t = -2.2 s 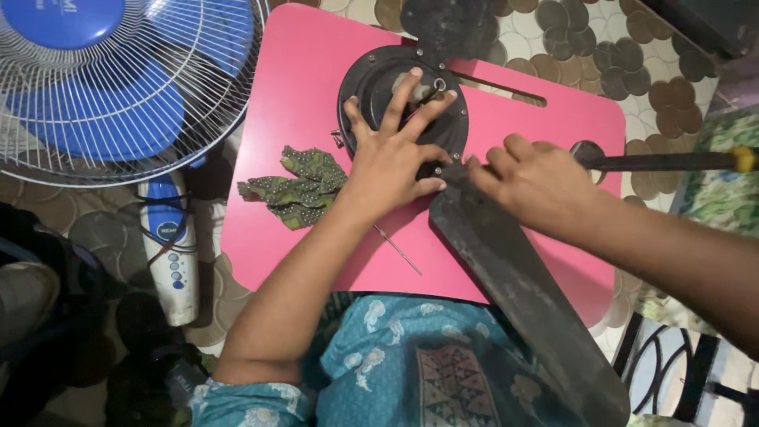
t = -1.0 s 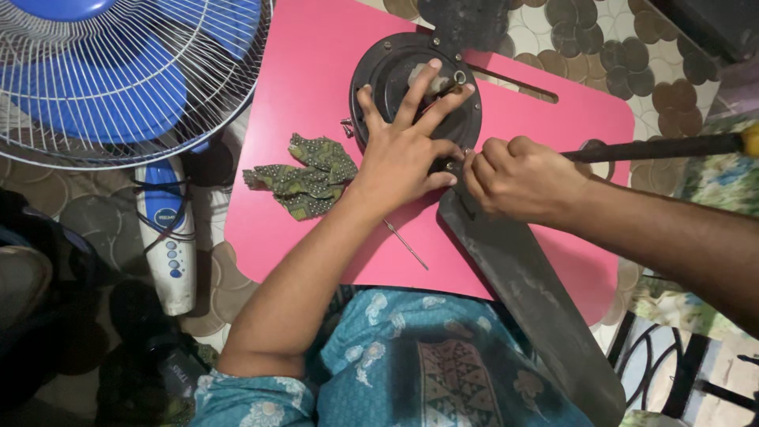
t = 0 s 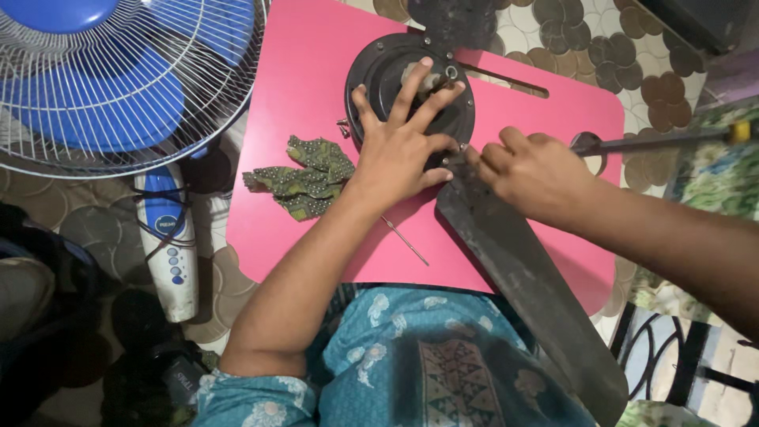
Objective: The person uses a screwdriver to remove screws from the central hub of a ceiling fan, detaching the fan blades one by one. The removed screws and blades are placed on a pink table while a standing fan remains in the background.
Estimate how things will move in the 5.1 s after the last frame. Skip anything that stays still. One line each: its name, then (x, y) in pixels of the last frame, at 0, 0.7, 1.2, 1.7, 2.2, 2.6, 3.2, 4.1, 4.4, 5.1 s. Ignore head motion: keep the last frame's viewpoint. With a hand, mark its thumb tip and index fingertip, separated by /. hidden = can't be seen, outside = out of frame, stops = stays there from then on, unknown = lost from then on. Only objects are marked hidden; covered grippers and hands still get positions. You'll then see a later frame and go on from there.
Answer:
long file-like screwdriver with black and yellow handle: (634, 144) (628, 157) (621, 124) (636, 162) (632, 157) (613, 182) (478, 152) (650, 151) (645, 140) (631, 150)
black ceiling fan with blades: (409, 97) (410, 96) (411, 90) (412, 100) (412, 99) (412, 92) (414, 105) (397, 107) stops
right hand: (502, 176)/(475, 149) (491, 183)/(474, 150) (465, 174)/(477, 161) (496, 176)/(490, 159) (491, 176)/(481, 160) (459, 177)/(468, 165) (490, 159)/(490, 175) (505, 169)/(493, 141) (497, 167)/(491, 144) (484, 161)/(492, 157)

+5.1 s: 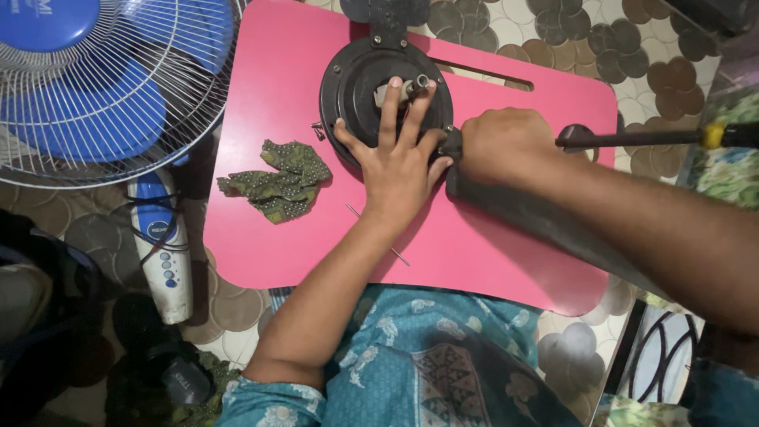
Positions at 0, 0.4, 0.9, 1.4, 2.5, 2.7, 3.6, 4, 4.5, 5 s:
long file-like screwdriver with black and yellow handle: (623, 139) (636, 122) (630, 108) (625, 92) (621, 142) (623, 92) (615, 93) (609, 108) (643, 176) (629, 167)
right hand: (476, 157)/(485, 151) (496, 145)/(494, 134) (502, 147)/(492, 128) (497, 137)/(486, 125) (478, 143)/(484, 135) (498, 143)/(489, 125) (490, 140)/(486, 124) (481, 137)/(486, 132) (511, 144)/(504, 132) (515, 166)/(493, 144)

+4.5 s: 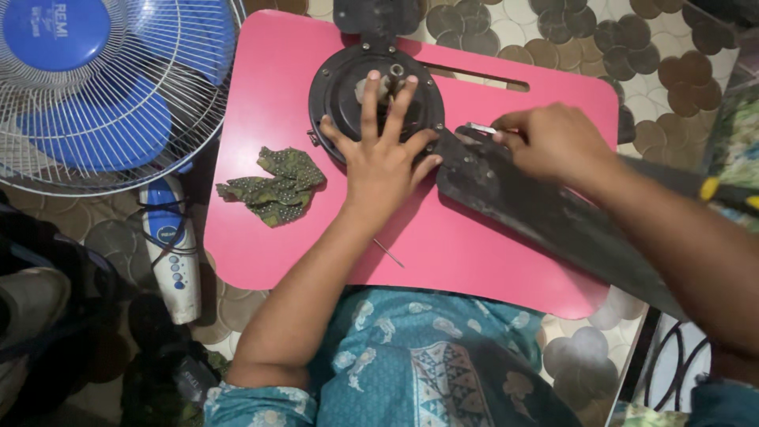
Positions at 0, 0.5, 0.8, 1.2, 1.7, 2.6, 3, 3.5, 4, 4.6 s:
long file-like screwdriver with black and yellow handle: (640, 170) (622, 160) (605, 145) (607, 132) (607, 121) (628, 123) (621, 95) (604, 75) (601, 95) (629, 174)
right hand: (502, 140)/(496, 129) (505, 163)/(482, 141) (501, 173)/(472, 132) (489, 166)/(473, 144) (472, 160)/(466, 146) (495, 151)/(482, 141) (485, 149)/(478, 139) (475, 147)/(475, 139) (457, 157)/(457, 142) (484, 152)/(485, 144)

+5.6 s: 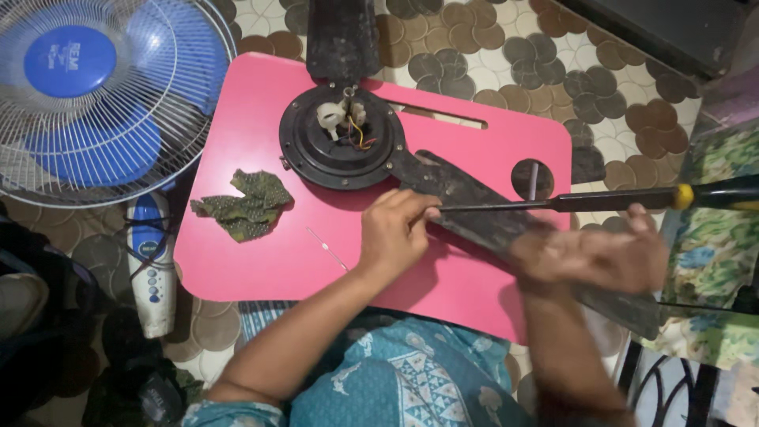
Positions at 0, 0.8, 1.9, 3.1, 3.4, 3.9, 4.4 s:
long file-like screwdriver with black and yellow handle: (599, 202) (537, 82) (509, 106) (504, 109) (490, 114) (494, 97) (497, 99)
left hand: (431, 213)/(435, 205) (375, 117)/(371, 77) (372, 129)/(363, 121) stops
right hand: (537, 195)/(586, 194) (467, 110)/(467, 112) (447, 146)/(439, 140) (422, 140)/(428, 129) (416, 149)/(413, 147) (416, 139)/(415, 138) (413, 145)/(420, 149)

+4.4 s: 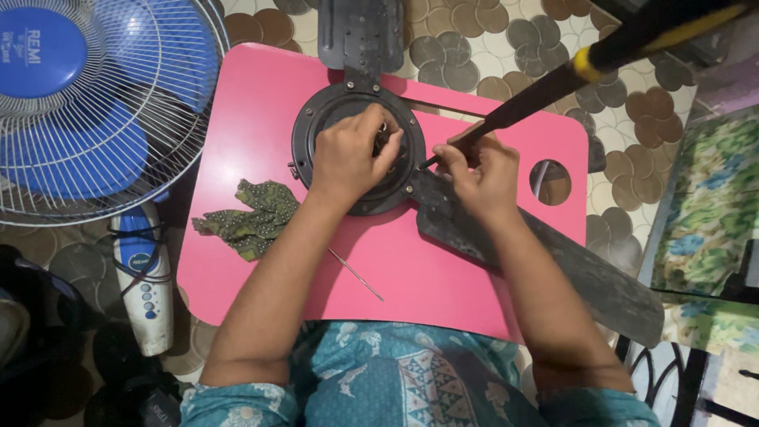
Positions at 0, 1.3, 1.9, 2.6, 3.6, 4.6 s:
long file-like screwdriver with black and yellow handle: (536, 96) (521, 100) (554, 113) outside (543, 50) (551, 81)
left hand: (398, 133)/(386, 126) (399, 131)/(387, 125) (400, 125)/(388, 116) outside (401, 128)/(384, 124) (401, 121)/(387, 120)
right hand: (441, 146)/(448, 149) (432, 147)/(432, 151) (445, 143)/(440, 152) (425, 161)/(437, 134) (520, 75)/(486, 94) (514, 75)/(494, 107)

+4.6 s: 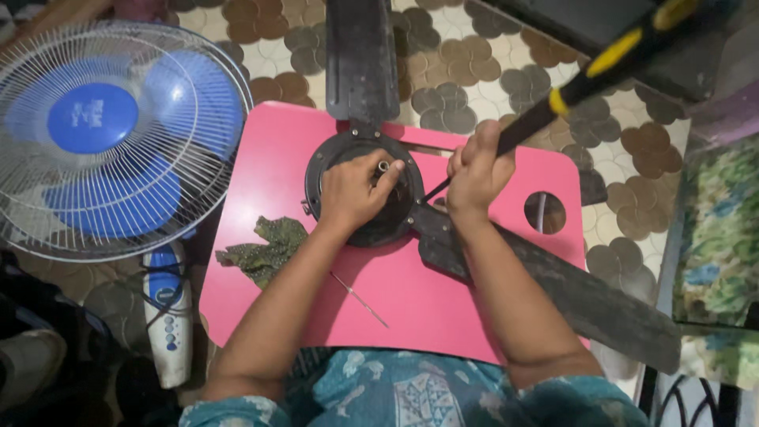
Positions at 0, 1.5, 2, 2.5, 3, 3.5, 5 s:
long file-like screwdriver with black and yellow handle: (529, 123) (616, 185) (620, 188) (637, 212) (598, 184) (593, 181) (585, 189)
left hand: (401, 164)/(390, 164) (455, 185)/(431, 185) (488, 234)/(489, 241) (429, 192)/(404, 151) (399, 178)/(394, 159) stops
right hand: (496, 120)/(482, 147) (583, 183)/(572, 190) (595, 195)/(594, 184) (537, 232)/(520, 208) (496, 218)/(454, 196) (490, 219)/(454, 195) (451, 216)/(461, 214)

